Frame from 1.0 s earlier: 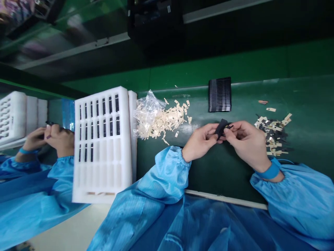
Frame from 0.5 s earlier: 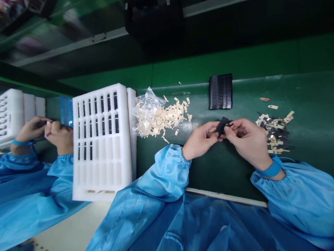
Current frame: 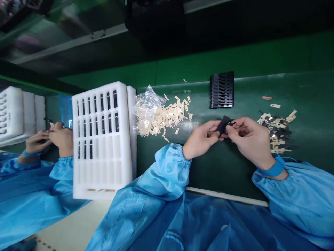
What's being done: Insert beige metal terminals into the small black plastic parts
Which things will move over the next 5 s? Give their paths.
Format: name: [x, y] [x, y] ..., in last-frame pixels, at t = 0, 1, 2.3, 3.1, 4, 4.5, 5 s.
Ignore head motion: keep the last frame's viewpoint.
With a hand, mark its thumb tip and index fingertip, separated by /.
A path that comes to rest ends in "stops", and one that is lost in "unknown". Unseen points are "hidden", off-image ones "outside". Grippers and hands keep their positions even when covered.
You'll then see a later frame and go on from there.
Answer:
left hand: [224, 134]/[229, 123] [224, 134]/[229, 124] [225, 127]/[223, 123] [231, 133]/[224, 129] [222, 134]/[227, 125] [227, 131]/[225, 127] [230, 132]/[224, 128]
right hand: [227, 128]/[229, 128] [226, 127]/[229, 128] [235, 125]/[234, 120] [232, 129]/[233, 131] [233, 129]/[235, 132] [240, 123]/[243, 115] [232, 126]/[235, 125]

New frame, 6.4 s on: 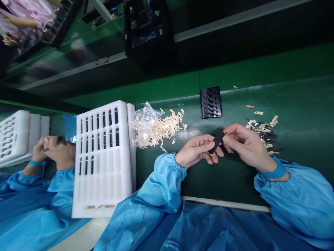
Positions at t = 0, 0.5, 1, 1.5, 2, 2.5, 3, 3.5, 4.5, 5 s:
small black plastic part: [218, 140] [217, 141] [218, 142] [220, 140] [220, 140] [221, 144] [218, 133] [217, 134] [218, 135] [216, 140]
left hand: [217, 144]/[218, 145] [216, 143]/[216, 145] [217, 144]/[216, 146] [217, 144]/[216, 145] [217, 143]/[216, 145] [218, 146]/[216, 146] [216, 137]/[212, 137] [216, 137]/[214, 138] [219, 142]/[215, 138] [215, 133]/[219, 135]
right hand: [223, 138]/[223, 137] [224, 137]/[224, 136] [229, 133]/[230, 136] [227, 133]/[229, 135] [226, 132]/[229, 134] [226, 135]/[220, 141] [224, 133]/[221, 127] [222, 133]/[221, 132] [222, 134]/[223, 133] unknown

